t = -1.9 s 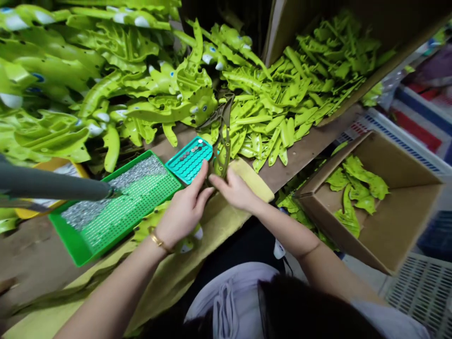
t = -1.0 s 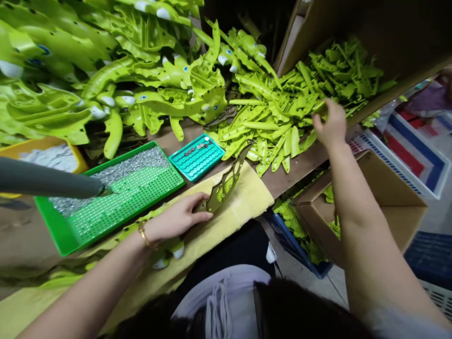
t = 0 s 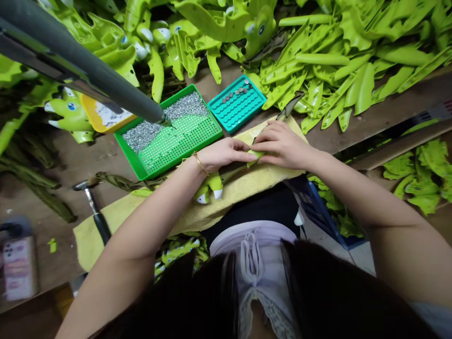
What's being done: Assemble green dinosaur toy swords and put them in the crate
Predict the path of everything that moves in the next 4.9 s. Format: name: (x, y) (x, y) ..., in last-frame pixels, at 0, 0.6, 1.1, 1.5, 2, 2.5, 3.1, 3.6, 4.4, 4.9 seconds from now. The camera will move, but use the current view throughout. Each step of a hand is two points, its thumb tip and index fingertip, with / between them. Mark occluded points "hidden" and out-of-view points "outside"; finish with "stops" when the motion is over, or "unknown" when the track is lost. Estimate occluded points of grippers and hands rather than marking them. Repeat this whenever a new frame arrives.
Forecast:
green dinosaur toy sword: (202, 179) (204, 172) (202, 167) (174, 184) (161, 198) (157, 196) stops
narrow green plastic cover: (255, 155) (266, 139) (281, 125) (251, 160) (228, 172) (216, 167) (219, 166) (219, 165) (212, 168) (209, 175)
gray electric screwdriver: (78, 61) (78, 61) (78, 61) (78, 61) (19, 46) (136, 60) (197, 132) (217, 141) (145, 59) (133, 193)
left hand: (260, 159)/(256, 159) (260, 161)/(252, 151) (298, 128)/(277, 129) (258, 169)/(250, 147) (215, 187)/(219, 170) (206, 184)/(208, 168) (209, 183)/(209, 166) (210, 183)/(211, 167) (199, 187)/(195, 179) (200, 184)/(198, 178)
right hand: (257, 161)/(247, 151) (259, 145)/(255, 148) (278, 122)/(282, 138) (265, 139)/(281, 149) (57, 107)/(72, 85) (133, 97)/(142, 89) (195, 139)/(195, 109) (204, 157)/(201, 130) (139, 85)/(152, 68) (158, 192)/(142, 160)

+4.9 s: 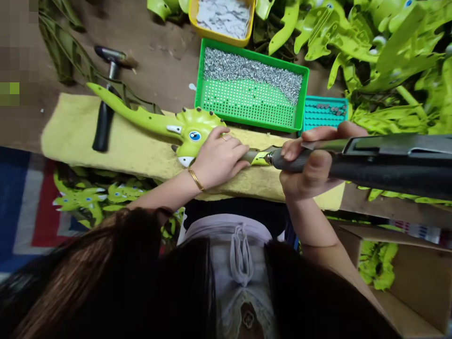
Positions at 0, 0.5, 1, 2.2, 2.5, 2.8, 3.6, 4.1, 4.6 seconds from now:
green dinosaur toy sword: (201, 136) (202, 138) (200, 137) (201, 136) (199, 137) (200, 138) (201, 138) (210, 139) (208, 139)
gray electric screwdriver: (374, 162) (361, 124) (346, 27) (373, 24) (338, 25) (318, 20) (290, 148) (304, 19) (292, 31)
left hand: (249, 160)/(247, 152) (249, 160)/(247, 151) (248, 162)/(247, 150) (249, 162)/(248, 151) (188, 148)/(171, 133) (191, 150)/(180, 148) (190, 149)/(180, 148) (199, 150)/(191, 149) (199, 150)/(190, 150)
right hand: (317, 162)/(351, 128) (282, 123)/(303, 88) (291, 34)/(293, 39) (309, 40)/(334, 11) (278, 40)/(279, 32) (277, 24)/(297, 3) (215, 169)/(229, 116) (251, 34)/(251, 25) (243, 44)/(251, 44)

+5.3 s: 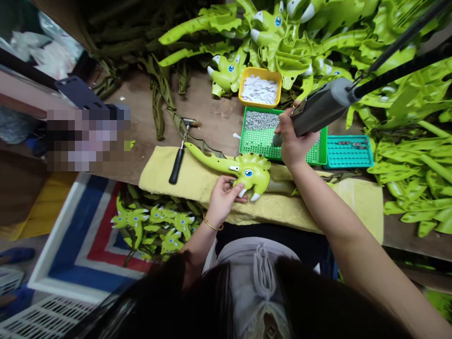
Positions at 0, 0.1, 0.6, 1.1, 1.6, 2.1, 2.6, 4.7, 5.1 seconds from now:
green dinosaur toy sword: (252, 174) (252, 175) (253, 174) (252, 175) (256, 174) (256, 172) (257, 173) (266, 183) (265, 183)
gray electric screwdriver: (318, 110) (316, 110) (364, 121) (337, 128) (318, 97) hidden hidden (287, 86) (279, 93)
left hand: (245, 184)/(235, 181) (246, 184)/(235, 181) (247, 183)/(235, 181) (247, 183)/(236, 181) (250, 184)/(240, 182) (254, 197)/(241, 182) (255, 196)/(243, 183) (232, 169)/(224, 164) (231, 167)/(222, 162)
right hand: (281, 119)/(285, 115) (280, 120)/(284, 115) (313, 132)/(325, 103) (272, 146)/(281, 120) (276, 111)/(283, 90) unknown

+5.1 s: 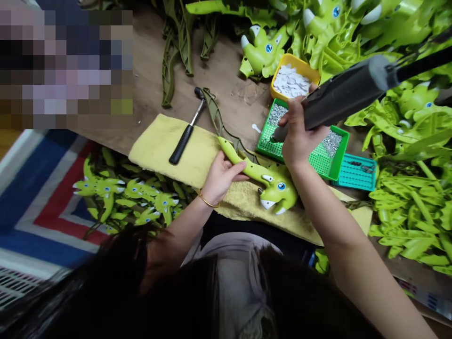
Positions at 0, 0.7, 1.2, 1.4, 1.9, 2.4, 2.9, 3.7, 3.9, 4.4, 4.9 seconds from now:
green dinosaur toy sword: (281, 186) (275, 195) (288, 193) (288, 193) (289, 192) (289, 193) (269, 195) (289, 195) (287, 196) (133, 212) (171, 177)
narrow green plastic cover: hidden (334, 211) hidden hidden hidden hidden hidden hidden hidden (236, 191) (175, 28)
gray electric screwdriver: (338, 96) (358, 148) (349, 110) (349, 113) (339, 118) (398, 91) (290, 89) outside (327, 150) stops
left hand: (250, 162)/(237, 152) (254, 166)/(238, 155) (247, 155)/(232, 148) (247, 156)/(232, 147) (246, 156)/(232, 148) (248, 154)/(235, 151) (246, 156)/(231, 153) (280, 184)/(290, 158) (262, 192)/(263, 177) (106, 231)/(101, 213) (162, 199)/(176, 204)
right hand: (301, 101)/(307, 88) (295, 143)/(319, 105) (297, 118)/(295, 119) (296, 120)/(297, 119) (291, 122)/(294, 120) (320, 109)/(342, 76) (231, 120)/(233, 111) (338, 91)/(341, 61) (319, 82)/(323, 54) (278, 71)/(283, 71) (209, 167)/(209, 161)

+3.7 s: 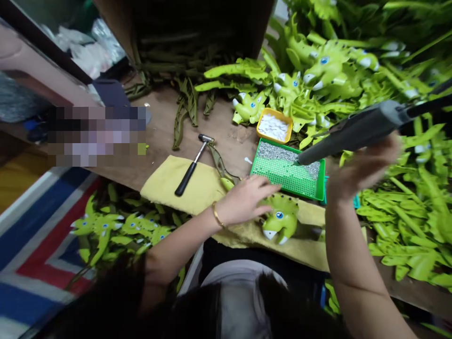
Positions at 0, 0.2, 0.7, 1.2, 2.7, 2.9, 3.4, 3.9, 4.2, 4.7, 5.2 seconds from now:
green dinosaur toy sword: (280, 216) (280, 217) (142, 243) (179, 207) hidden (157, 261) (174, 236) (176, 230) (182, 229) (176, 227) (182, 235)
narrow green plastic cover: hidden hidden (234, 216) (190, 113) hidden (189, 188) (202, 169) (202, 165) (204, 168) (235, 165) (211, 166)
gray electric screwdriver: (353, 132) (295, 177) stops
small black-handled hammer: (194, 165) (194, 165) (194, 165) (194, 165) (212, 157) (222, 179) (224, 204) (233, 199) (211, 220) (253, 174) (260, 175)
left hand: (271, 206)/(277, 183) (258, 215)/(258, 201) (116, 263)/(116, 245) (172, 227)/(181, 232) unknown
right hand: (296, 137)/(295, 119) (284, 131)/(284, 114) (260, 119)/(264, 117) (211, 196)/(210, 191) (208, 176)/(207, 163) (229, 191)/(224, 174) (238, 219)/(228, 202) (244, 222)/(236, 204) (234, 241)/(216, 227) (258, 215)/(258, 196) (256, 209)/(264, 192)

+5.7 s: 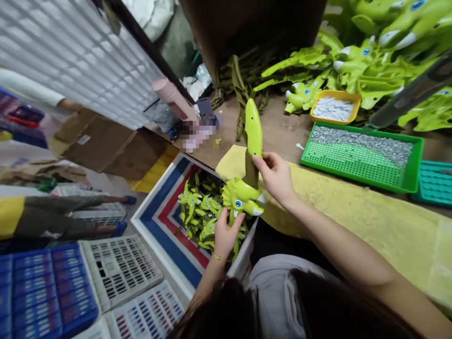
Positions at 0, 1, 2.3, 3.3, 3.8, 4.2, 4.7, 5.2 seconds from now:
green dinosaur toy sword: (242, 198) (235, 205) (217, 213) hidden hidden hidden hidden hidden
narrow green plastic cover: (254, 129) (222, 132) hidden hidden hidden hidden hidden hidden
small black-handled hammer: (296, 150) (268, 158) stops
green dinosaur shell half: hidden hidden hidden hidden hidden outside outside (396, 214)
left hand: (241, 214)/(235, 211) (230, 194)/(210, 167) (233, 214)/(230, 212) (393, 291)/(384, 286) outside outside outside (392, 211)/(379, 196)
right hand: (253, 157)/(254, 157) (231, 162)/(233, 164) (335, 214)/(334, 213) outside outside outside outside (446, 173)/(441, 172)

